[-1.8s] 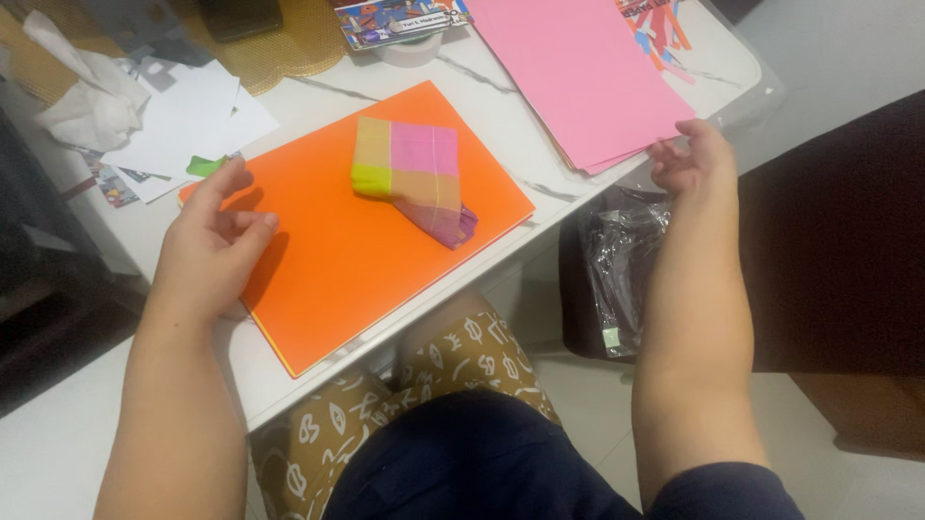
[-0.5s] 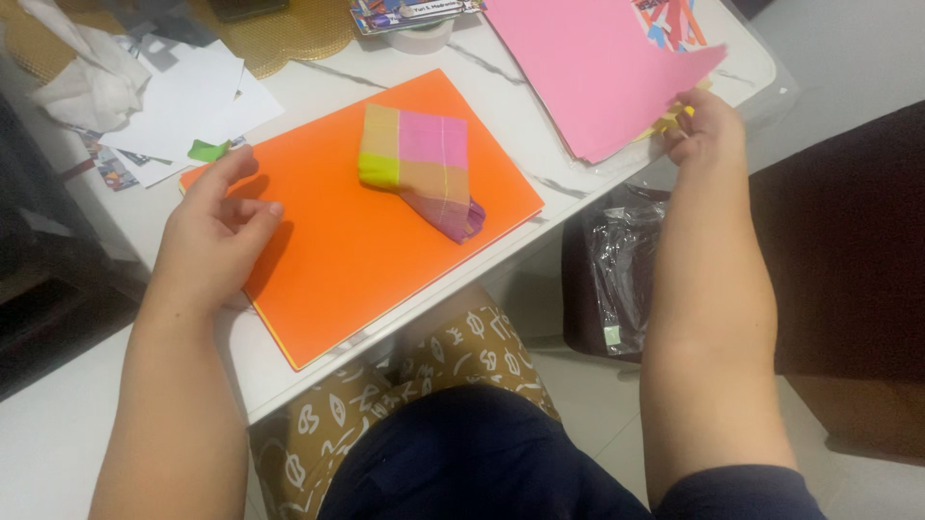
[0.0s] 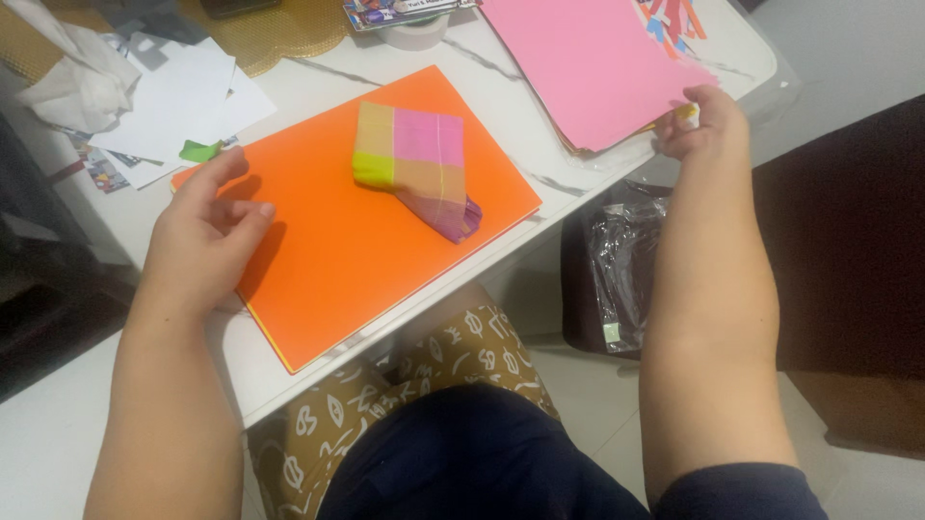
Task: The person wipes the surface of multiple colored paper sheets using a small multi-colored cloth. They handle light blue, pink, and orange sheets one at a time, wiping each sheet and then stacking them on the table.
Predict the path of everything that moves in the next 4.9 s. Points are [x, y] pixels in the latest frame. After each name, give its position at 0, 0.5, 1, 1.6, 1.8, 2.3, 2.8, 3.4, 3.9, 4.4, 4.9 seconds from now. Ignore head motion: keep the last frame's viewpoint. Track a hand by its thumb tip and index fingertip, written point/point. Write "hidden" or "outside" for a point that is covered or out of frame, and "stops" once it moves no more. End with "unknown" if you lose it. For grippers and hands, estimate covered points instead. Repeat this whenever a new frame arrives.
stack of colored paper sheets: [590, 64] [589, 69] [587, 68] [586, 66] [587, 62] [604, 46] [586, 83] [296, 99] [289, 79] [278, 82] [227, 108]
multi-colored checked cloth: [416, 160] [416, 160] [416, 160] [416, 160] [416, 160] [416, 160] [416, 160] [416, 160] [416, 160] [416, 160] [440, 120]
left hand: [263, 212]/[236, 154] [261, 215]/[235, 158] [256, 213]/[229, 154] [257, 212]/[235, 160] [259, 213]/[236, 161] [254, 213]/[235, 166] [282, 139]/[246, 83] [128, 151]/[54, 89] [119, 185]/outside [113, 199]/outside [70, 178]/[15, 143]
right hand: [689, 90]/[689, 98] [684, 92]/[674, 102] [665, 98]/[662, 108] [659, 86]/[661, 101] [663, 79]/[658, 88] [640, 98]/[647, 81] [590, 155]/[620, 104] [537, 164]/[519, 85] [445, 129]/[456, 62] [454, 114]/[465, 48] [438, 150]/[426, 139]

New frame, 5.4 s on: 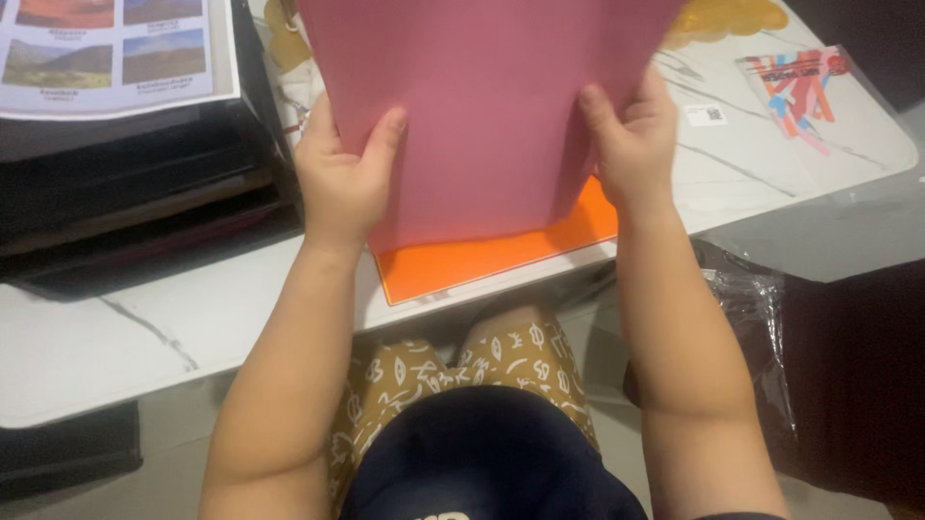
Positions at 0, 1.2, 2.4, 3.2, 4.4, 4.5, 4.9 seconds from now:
stack of colored paper sheets: [484, 108] [476, 104] [458, 215] [472, 193] [454, 194] [458, 194] [475, 214]
left hand: [398, 117]/[370, 77] [368, 79]/outside [414, 193]/[415, 160] [464, 213]/[440, 172] [393, 175]/[408, 155] [401, 183]/[417, 161] [444, 206]/[451, 180]
right hand: [588, 95]/[601, 54] [670, 33]/[664, 30] [527, 186]/[550, 147] [480, 190]/[470, 172] [519, 181]/[517, 151] [507, 185]/[532, 134] [457, 204]/[469, 160]

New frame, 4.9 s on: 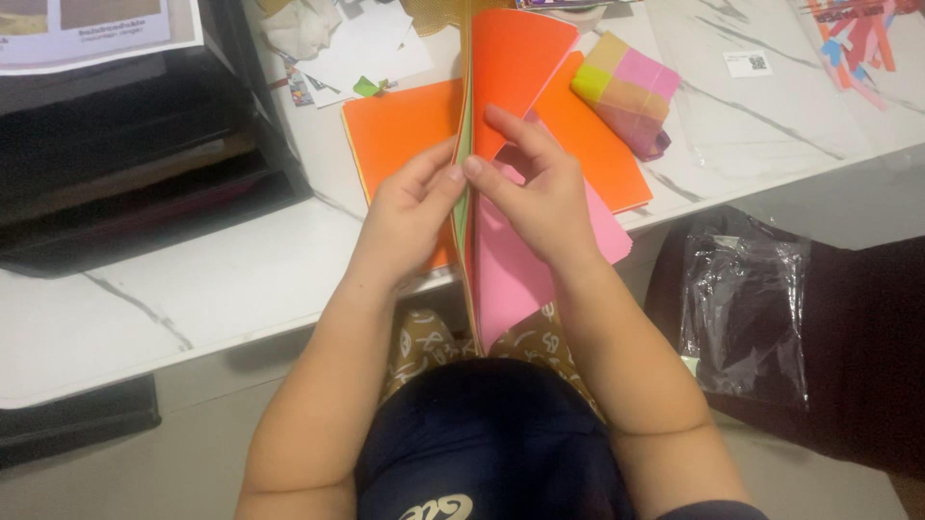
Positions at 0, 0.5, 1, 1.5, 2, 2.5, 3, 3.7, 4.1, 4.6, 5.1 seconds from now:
stack of colored paper sheets: [494, 181] [495, 181] [495, 176] [496, 176] [470, 185] stops
left hand: [458, 172]/[467, 140] [469, 190]/[464, 141] [462, 184]/[465, 138] [465, 186]/[456, 127] [411, 188]/[392, 140] [464, 204]/[448, 160] [467, 199]/[448, 155] [453, 201]/[443, 160] [450, 201]/[447, 164] [448, 200]/[450, 171] [445, 199]/[442, 166]
right hand: [473, 169]/[488, 116] [477, 174]/[490, 115] [481, 176]/[495, 113] [481, 178]/[496, 113] [489, 178]/[486, 126] [470, 182]/[486, 119] [473, 182]/[475, 129] [466, 185]/[462, 143] [461, 191]/[462, 144] [454, 206]/[460, 137] [458, 196]/[459, 143]

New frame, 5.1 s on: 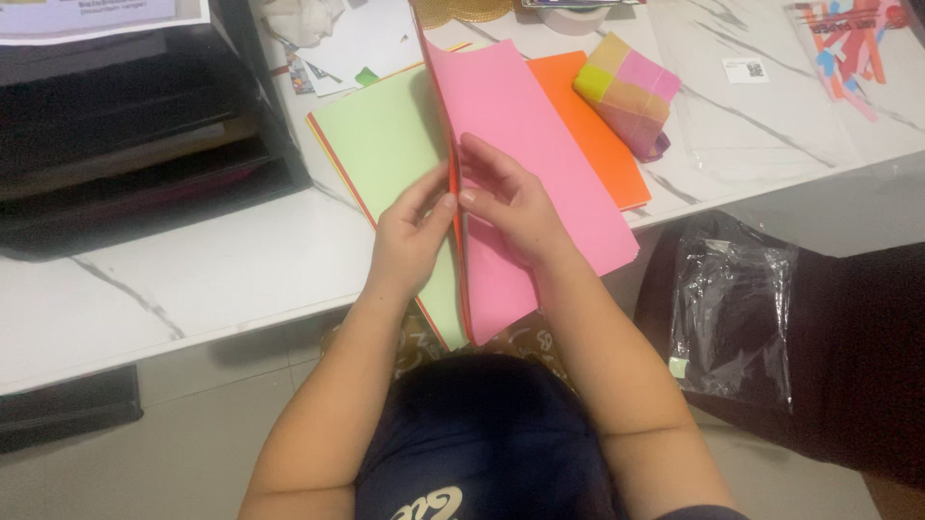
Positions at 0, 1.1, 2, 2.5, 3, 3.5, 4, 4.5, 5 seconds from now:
stack of colored paper sheets: [470, 185] [484, 178] [535, 213] [469, 198] [458, 204] [465, 221] [490, 240] [473, 190] [472, 208]
left hand: [450, 199]/[446, 165] [233, 173]/[195, 83] [270, 62]/[269, 45] [395, 200]/[384, 164] [397, 231]/[344, 170] [407, 328]/[389, 306] [422, 328]/[426, 297] [418, 257]/[406, 215] [407, 274]/[379, 222]
right hand: [463, 196]/[464, 142] [566, 144]/[582, 73] [440, 254]/[426, 211] [569, 188]/[574, 149] [560, 176]/[577, 153] [536, 298]/[592, 236] [584, 293]/[626, 214] [547, 162]/[574, 107] [555, 162]/[571, 162]

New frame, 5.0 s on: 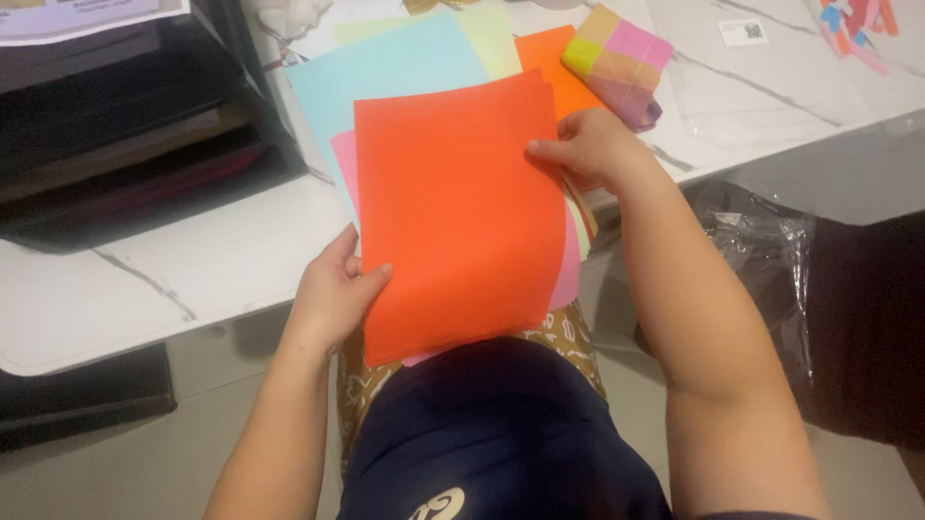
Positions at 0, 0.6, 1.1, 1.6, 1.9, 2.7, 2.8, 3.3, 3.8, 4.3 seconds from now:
stack of colored paper sheets: [451, 199] [436, 201] [462, 201] [472, 198] [489, 199] [536, 233] [560, 238] [526, 223] [551, 219] [593, 25]
left hand: [386, 269]/[358, 218] [358, 251]/[330, 216] [410, 272]/[388, 240] [395, 291]/[392, 285] [459, 304]/[471, 301] [240, 210]/[358, 167] [238, 176]/[367, 157] [380, 185]/[389, 170] [420, 150]/[387, 82] [398, 40]/[392, 8]
right hand: [534, 149]/[554, 147] [571, 249]/[560, 257] [549, 294]/[536, 264] [567, 269]/[546, 250] [566, 279]/[571, 246] [674, 299]/[658, 265] [678, 294]/[658, 263] [667, 266]/[639, 252] [670, 273]/[671, 241] [748, 92]/[751, 56]

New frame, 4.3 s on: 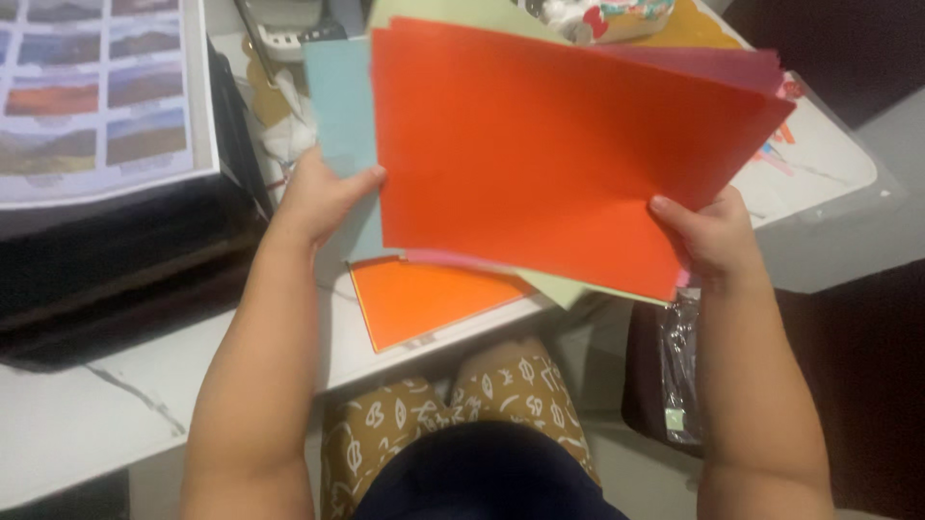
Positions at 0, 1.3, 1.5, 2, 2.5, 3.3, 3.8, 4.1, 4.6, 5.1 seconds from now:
stack of colored paper sheets: [535, 159] [486, 229] [490, 235] [493, 233] [496, 231] [492, 231] [513, 196] [506, 111] [480, 129] [487, 144]
left hand: [382, 173]/[376, 148] [374, 222]/[353, 218] [376, 221]/[353, 236] [382, 207]/[361, 221] [380, 215]/[367, 221] [401, 209]/[375, 198] [405, 176]/[402, 162] [381, 144]/[371, 123] [363, 182]/[348, 158] [365, 205]/[334, 175]
right hand: [659, 204]/[658, 176] [588, 237]/[592, 206] [600, 257]/[602, 228] [610, 264]/[612, 258] [611, 270]/[609, 262] [599, 255]/[585, 254] [616, 230]/[610, 205] [600, 186]/[604, 162] [574, 191]/[581, 164] [580, 196]/[591, 165]

